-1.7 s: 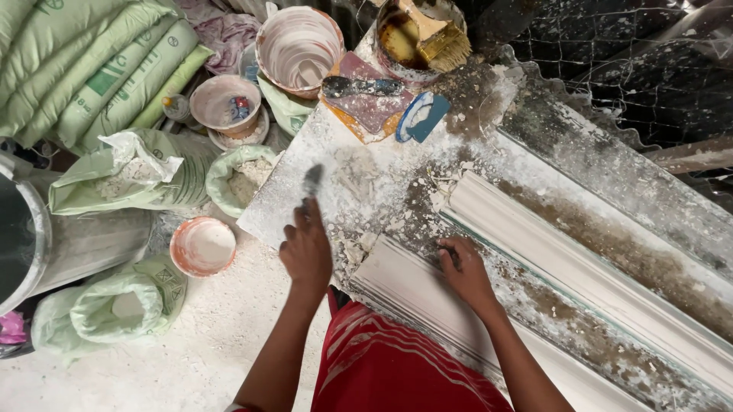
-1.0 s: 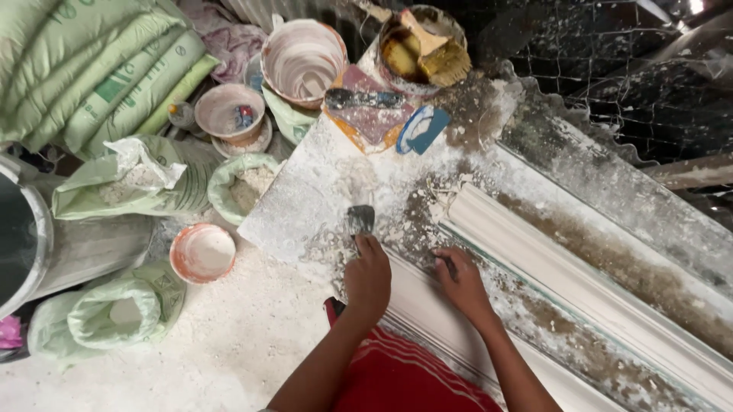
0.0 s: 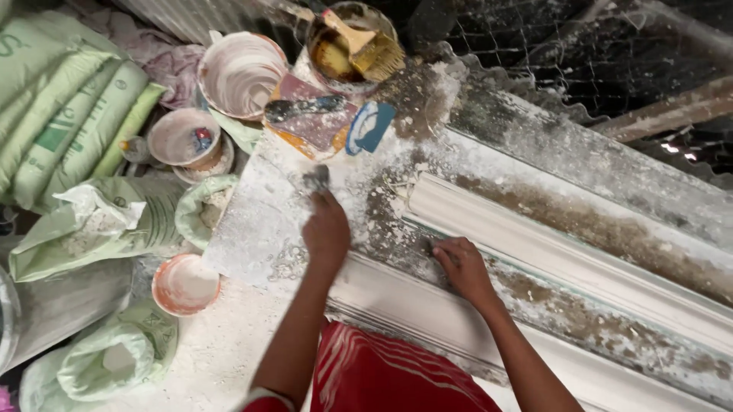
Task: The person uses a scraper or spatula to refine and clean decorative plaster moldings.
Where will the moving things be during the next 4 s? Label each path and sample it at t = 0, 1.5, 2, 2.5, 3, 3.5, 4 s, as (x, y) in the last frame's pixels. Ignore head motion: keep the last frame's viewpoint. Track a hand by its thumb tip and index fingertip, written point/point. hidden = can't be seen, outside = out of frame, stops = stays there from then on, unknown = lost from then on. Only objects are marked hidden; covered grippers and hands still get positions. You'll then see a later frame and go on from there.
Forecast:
metal scraper with purple handle: (317, 185) (397, 223) (402, 208) (401, 206) (402, 202) (417, 186) (364, 223)
left hand: (333, 216)/(320, 193) (388, 248)/(382, 234) (388, 224)/(384, 225) (390, 219)/(385, 222) (393, 213)/(387, 213) (409, 182)/(400, 185) (347, 250)/(354, 233)
right hand: (437, 250)/(442, 249) (426, 194)/(440, 200) (428, 195)/(430, 189) (428, 194)/(430, 188) (429, 202)/(434, 203) (431, 202)/(436, 203) (436, 206)/(439, 207)

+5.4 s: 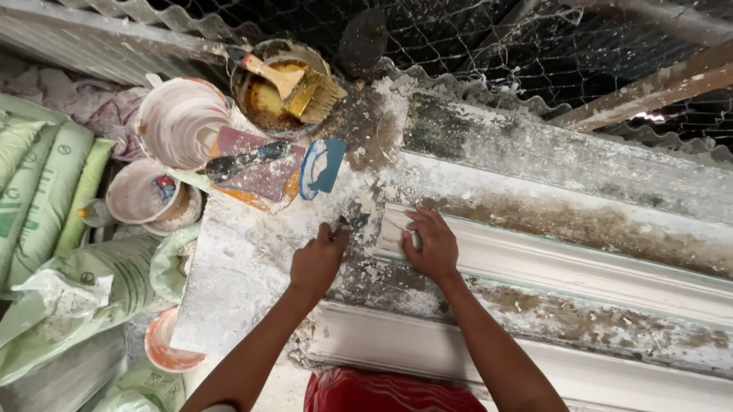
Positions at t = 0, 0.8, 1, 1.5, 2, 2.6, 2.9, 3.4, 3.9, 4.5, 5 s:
metal scraper with purple handle: (348, 222) (366, 201) (346, 211) (206, 242) (262, 262) (250, 262) (219, 231) (214, 273) (191, 279) (398, 245) (425, 227)
left hand: (342, 251)/(347, 229) (362, 223)/(360, 203) (342, 237)/(330, 221) (226, 262)/(219, 246) (258, 273)/(268, 262) (255, 269)/(257, 272) (218, 240)/(216, 241) (209, 285)/(203, 282) (201, 301)/(183, 288) (409, 277)/(409, 263) (403, 244)/(402, 219)
right hand: (406, 231)/(411, 231) (391, 204)/(397, 175) (403, 201)/(405, 180) (378, 261)/(375, 249) (381, 274)/(378, 269) (388, 280)/(381, 274) (390, 284)/(383, 279) (391, 288)/(384, 285) (394, 293)/(390, 284) (412, 295)/(421, 256) (441, 244)/(438, 223)

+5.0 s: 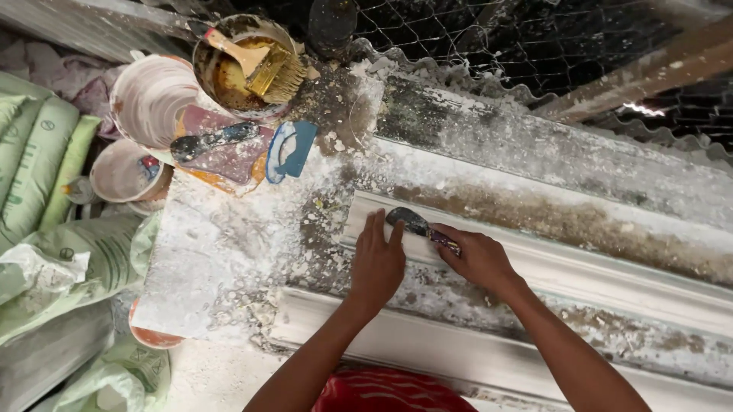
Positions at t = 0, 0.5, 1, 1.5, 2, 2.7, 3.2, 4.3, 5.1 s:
metal scraper with purple handle: (421, 229) (429, 224) (410, 218) (376, 194) (394, 194) (441, 217) (473, 219) outside outside
left hand: (397, 247)/(396, 220) (404, 235)/(405, 221) (383, 230)/(382, 215) (385, 211)/(394, 215) (370, 209)/(359, 198) (410, 209)/(423, 203) (448, 213)/(461, 200) outside outside
right hand: (438, 248)/(435, 226) (448, 239)/(434, 217) (421, 229)/(406, 206) (399, 219)/(397, 231) (522, 292)/(536, 273) (537, 303)/(559, 289) (545, 307)/(570, 294) outside outside

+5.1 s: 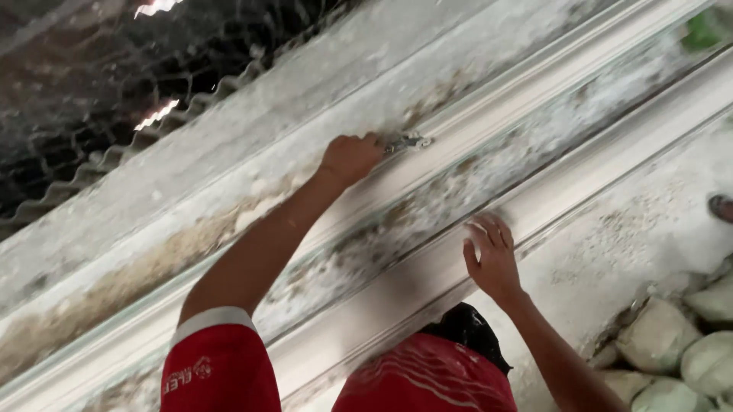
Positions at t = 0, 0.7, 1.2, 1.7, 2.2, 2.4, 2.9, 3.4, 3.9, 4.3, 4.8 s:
metal scraper with purple handle: (395, 144) (582, 46) (642, 4) outside outside (572, 7) (514, 242) outside outside outside outside
left hand: (372, 153)/(374, 148) (560, 53)/(557, 52) (638, 3)/(621, 5) outside/(574, 8) outside (560, 28)/(560, 25) (536, 249)/(515, 250) outside outside outside outside
right hand: (467, 239)/(468, 224) (654, 102)/(657, 84) (658, 85)/(655, 68) (667, 76)/(666, 61) (673, 75)/(672, 57) (658, 77)/(657, 62) (616, 86)/(634, 59) (414, 330)/(394, 316) outside outside outside

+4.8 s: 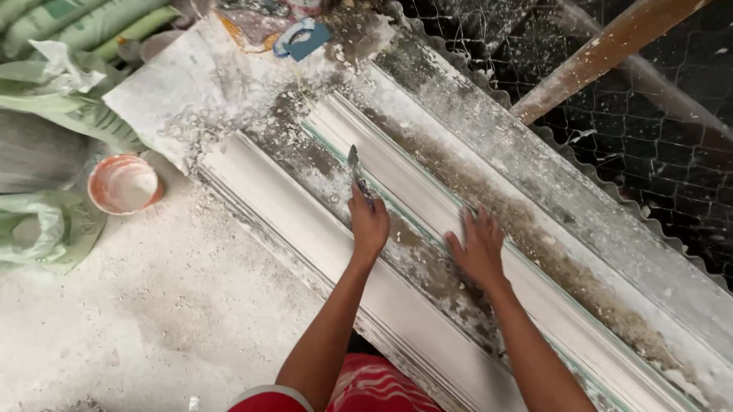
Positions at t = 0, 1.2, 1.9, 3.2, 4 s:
metal scraper with purple handle: (357, 174) (328, 118) (335, 175) (273, 195) (186, 204)
left hand: (379, 198)/(354, 182) (356, 142)/(332, 134) (348, 194)/(331, 181) (268, 217)/(265, 203) (193, 222)/(187, 211)
right hand: (448, 235)/(464, 210) (445, 224)/(466, 201) (442, 220)/(463, 197) (423, 225)/(432, 210) (301, 229)/(301, 214)

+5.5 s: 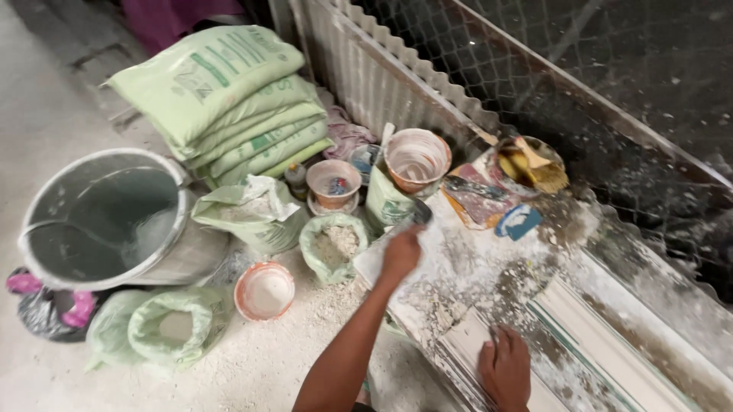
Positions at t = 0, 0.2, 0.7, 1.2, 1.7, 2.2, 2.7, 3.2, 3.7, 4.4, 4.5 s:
metal scraper with purple handle: (418, 217) (393, 231) (477, 271) (560, 331) (551, 332) (560, 348) (584, 373) outside outside outside outside
left hand: (417, 244)/(425, 229) (395, 238)/(399, 236) (459, 301)/(452, 283) (543, 331)/(535, 321) (524, 326)/(533, 330) (532, 338)/(540, 342) (557, 364)/(565, 369) outside outside outside outside
right hand: (489, 342)/(496, 327) (494, 345)/(501, 331) (531, 397)/(544, 382) outside outside outside outside outside outside outside outside

